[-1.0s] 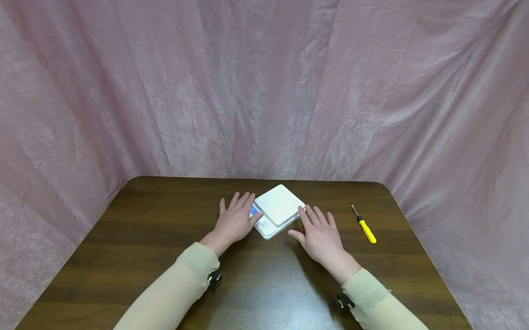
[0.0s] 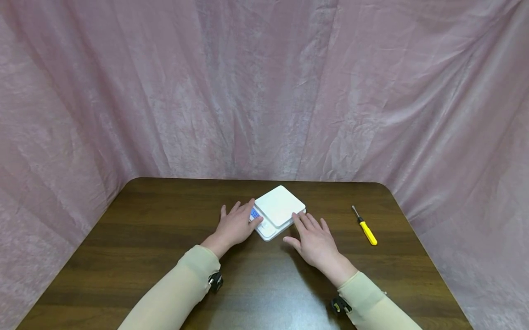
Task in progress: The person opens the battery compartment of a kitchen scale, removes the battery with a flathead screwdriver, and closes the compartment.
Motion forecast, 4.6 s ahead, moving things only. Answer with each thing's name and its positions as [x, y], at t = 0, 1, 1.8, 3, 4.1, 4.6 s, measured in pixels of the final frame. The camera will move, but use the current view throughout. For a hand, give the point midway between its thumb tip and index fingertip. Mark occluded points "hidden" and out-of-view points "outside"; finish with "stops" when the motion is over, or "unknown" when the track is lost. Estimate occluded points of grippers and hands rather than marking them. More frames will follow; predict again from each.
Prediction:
white digital kitchen scale: [277, 212] [282, 215] [282, 217] [282, 222] [284, 229] [284, 229]
left hand: [255, 208] [262, 216] [266, 227] [272, 247] [272, 250] [266, 223]
right hand: [286, 226] [288, 229] [291, 229] [293, 231] [298, 232] [299, 220]

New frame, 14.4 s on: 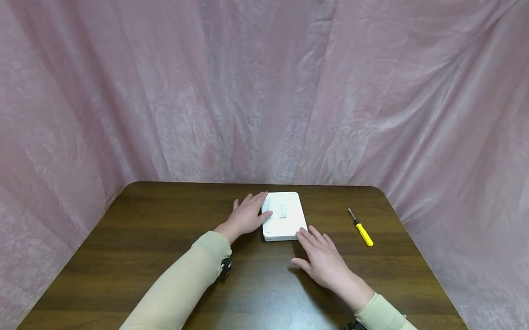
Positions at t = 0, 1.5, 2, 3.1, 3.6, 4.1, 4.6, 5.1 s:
small white battery cover: [273, 214] [275, 217] [277, 220] [280, 224] [281, 226] [283, 227] [285, 228] [287, 230]
left hand: [267, 202] [264, 210] [265, 220] [266, 233] [268, 236] [269, 240] [272, 244] [274, 247]

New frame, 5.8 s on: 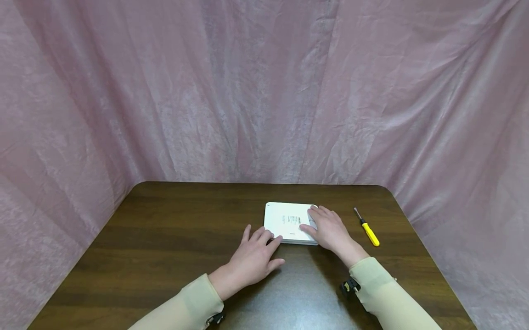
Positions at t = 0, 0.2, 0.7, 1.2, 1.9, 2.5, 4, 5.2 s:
left hand: [280, 248] [280, 248] [276, 238] stops

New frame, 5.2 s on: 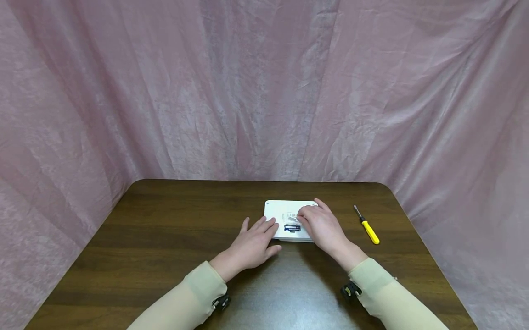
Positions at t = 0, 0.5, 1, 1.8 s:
small white battery cover: [295, 219] [310, 218] [327, 212] [340, 213]
right hand: [296, 219] [309, 216] [326, 212] [340, 213]

